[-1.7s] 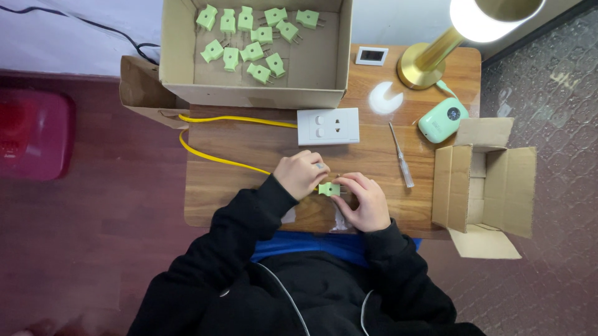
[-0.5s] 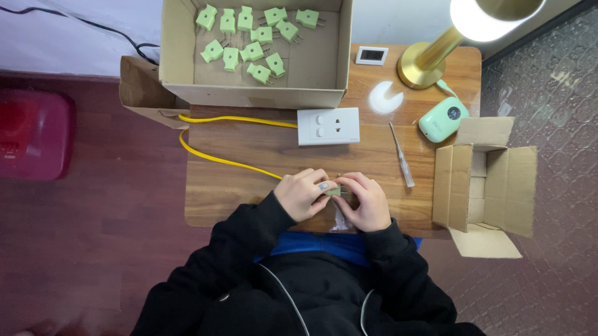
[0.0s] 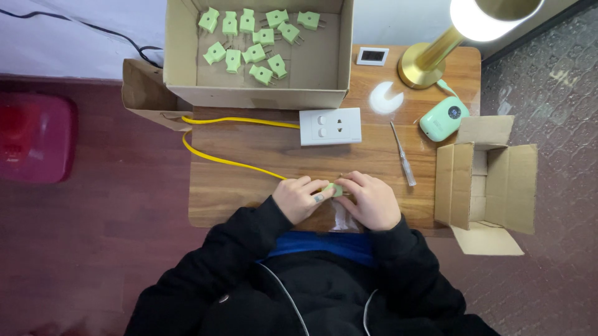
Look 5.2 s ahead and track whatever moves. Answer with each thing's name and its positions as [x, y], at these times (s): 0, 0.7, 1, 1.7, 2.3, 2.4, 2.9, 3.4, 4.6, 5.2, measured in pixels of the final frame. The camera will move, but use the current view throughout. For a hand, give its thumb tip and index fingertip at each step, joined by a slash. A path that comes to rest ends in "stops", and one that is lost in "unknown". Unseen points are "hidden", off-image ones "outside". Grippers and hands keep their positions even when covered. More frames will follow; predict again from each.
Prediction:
light green plug on a yellow cable: [335, 190] [337, 194] [333, 178] [330, 164] stops
clear-handled screwdriver: [403, 156] [403, 156] [403, 156] [403, 156] [403, 156] [403, 156] [403, 156] [403, 157] [356, 189] [356, 189]
left hand: [327, 196]/[330, 192] [328, 199]/[333, 192] [332, 188]/[330, 177] [327, 172]/[325, 167] stops
right hand: [336, 196]/[339, 183] [334, 203]/[337, 187] [352, 180]/[349, 166] [345, 175]/[344, 172] [336, 171]/[334, 172] [335, 171]/[335, 172] [339, 173]/[345, 169] [405, 170]/[415, 167] [368, 200]/[363, 194] [371, 199]/[361, 198]

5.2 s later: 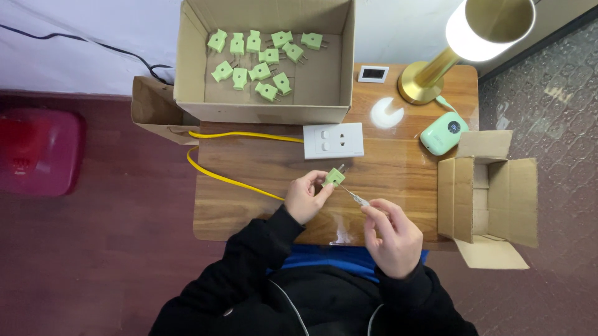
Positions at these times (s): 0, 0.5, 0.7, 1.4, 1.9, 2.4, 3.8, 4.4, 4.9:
right hand: [375, 211]/[365, 209] [365, 211]/[363, 205] [363, 206]/[363, 200] [366, 204]/[365, 195] [367, 200]/[362, 192] [368, 199]/[368, 199] [360, 199]/[369, 209] [360, 204]/[367, 206] [358, 201]/[365, 211]

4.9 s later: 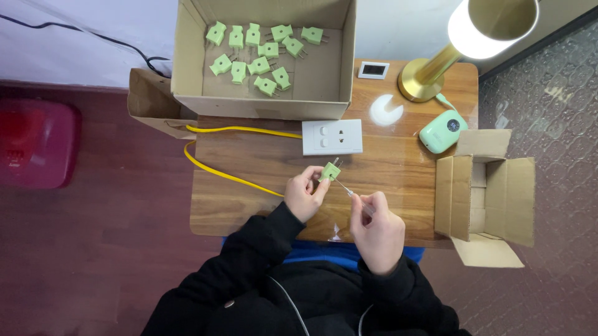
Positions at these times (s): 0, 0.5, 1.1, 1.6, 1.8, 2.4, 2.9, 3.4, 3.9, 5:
light green plug on a yellow cable: [331, 172] [331, 173] [332, 174] [332, 174] [332, 176] [339, 164] [346, 137] [345, 136] [355, 135] [352, 135]
clear-handled screwdriver: [354, 196] [363, 198] [407, 177] stops
left hand: [327, 182]/[327, 173] [326, 182]/[326, 174] [328, 183]/[327, 176] [328, 183]/[327, 175] [329, 184]/[328, 175] [326, 186]/[331, 163] [317, 175]/[327, 166] [315, 156]/[309, 134] [334, 156]/[325, 129] [332, 155]/[331, 130]
right hand: [355, 197]/[362, 208] [366, 201]/[369, 203] [410, 189]/[418, 187] [404, 191]/[410, 180] [371, 191]/[369, 184] [333, 180]/[326, 172] [344, 139]/[346, 130] [339, 137]/[343, 128] [352, 139]/[356, 126] [347, 139]/[354, 125]

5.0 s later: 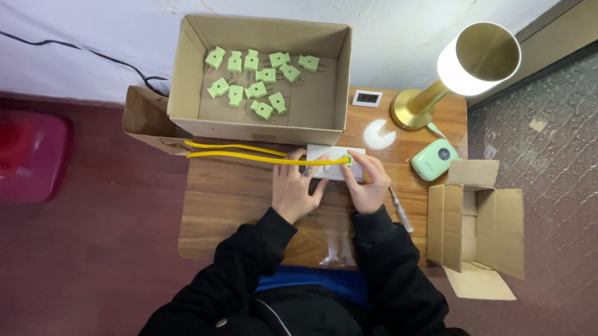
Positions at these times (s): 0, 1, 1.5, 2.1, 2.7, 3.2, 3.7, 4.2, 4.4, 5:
left hand: [328, 179]/[327, 155] [327, 181]/[325, 170] [327, 179]/[325, 164] [329, 180]/[319, 158] [329, 182]/[319, 158] [329, 182]/[320, 155] stops

